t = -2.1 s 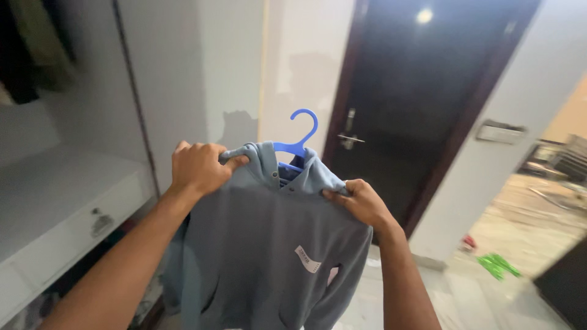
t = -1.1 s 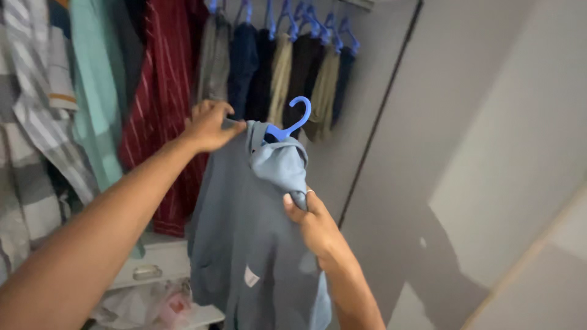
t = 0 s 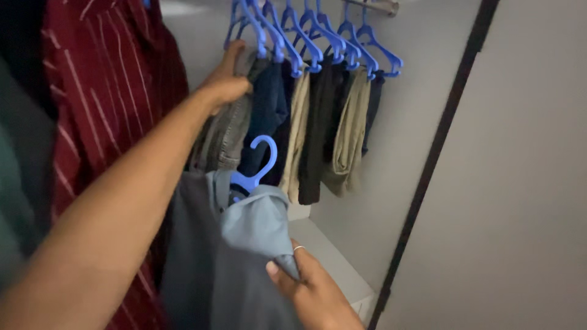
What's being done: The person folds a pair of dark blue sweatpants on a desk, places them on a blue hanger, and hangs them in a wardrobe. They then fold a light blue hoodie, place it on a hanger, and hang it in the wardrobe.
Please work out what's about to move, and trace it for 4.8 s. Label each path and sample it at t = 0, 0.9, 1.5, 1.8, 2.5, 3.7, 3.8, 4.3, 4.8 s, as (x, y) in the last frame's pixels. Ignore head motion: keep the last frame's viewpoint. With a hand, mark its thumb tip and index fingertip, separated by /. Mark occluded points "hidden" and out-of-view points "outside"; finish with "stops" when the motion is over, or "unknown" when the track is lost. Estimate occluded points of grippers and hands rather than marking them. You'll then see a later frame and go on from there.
light blue hoodie on blue hanger: (234, 270) (225, 262) (93, 280) outside (91, 188) (108, 153) (112, 151) (138, 145) (159, 140)
grey jeans on blue hanger: (229, 124) (237, 108) (179, 111) (179, 111) (179, 111) (201, 120) (202, 119) (215, 123) (236, 128)
left hand: (250, 89)/(244, 40) (233, 122)/(221, 73) outside outside (43, 13)/outside outside outside (105, 51)/(61, 15) (145, 185)/(119, 170)
right hand: (271, 267)/(275, 238) (271, 242)/(291, 223) (210, 211)/(197, 197) (142, 175)/(153, 146) (160, 164)/(193, 153) (162, 184)/(196, 158) (160, 186)/(195, 159) (169, 198)/(203, 164) (194, 219)/(218, 184)

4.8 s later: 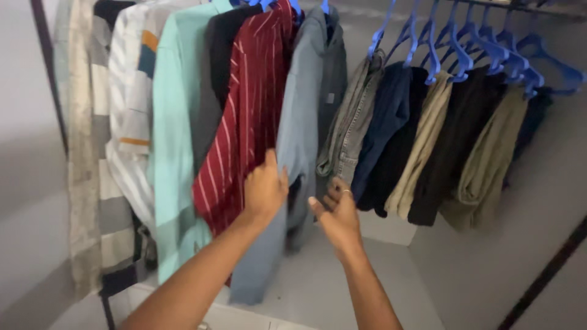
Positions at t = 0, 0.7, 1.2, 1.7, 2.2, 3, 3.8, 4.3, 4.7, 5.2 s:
light blue hoodie on blue hanger: (301, 138) (298, 189) (329, 268) stops
wood wardrobe door with key lock: (564, 303) (564, 303) (564, 303) outside outside outside outside outside (484, 324) (484, 324)
left hand: (285, 167)/(272, 153) outside outside unknown
right hand: (311, 202)/(336, 180) outside unknown

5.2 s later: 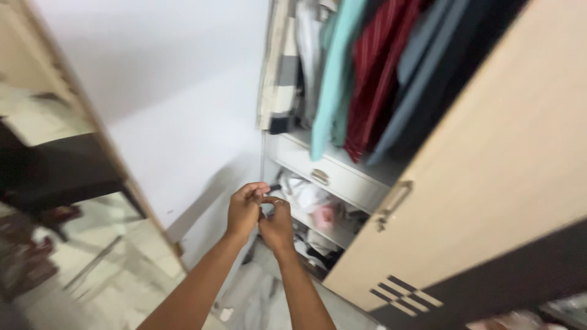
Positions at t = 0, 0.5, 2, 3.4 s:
wood wardrobe door with dark trim: (179, 119) (179, 119) (299, 134) (368, 115)
left hand: (261, 190)/(266, 187) (110, 196)/(78, 177) (297, 219)/(289, 232) (407, 194)/(401, 197)
right hand: (258, 211)/(261, 201) (149, 222)/(178, 183) (309, 230)/(313, 218) (424, 206)/(437, 194)

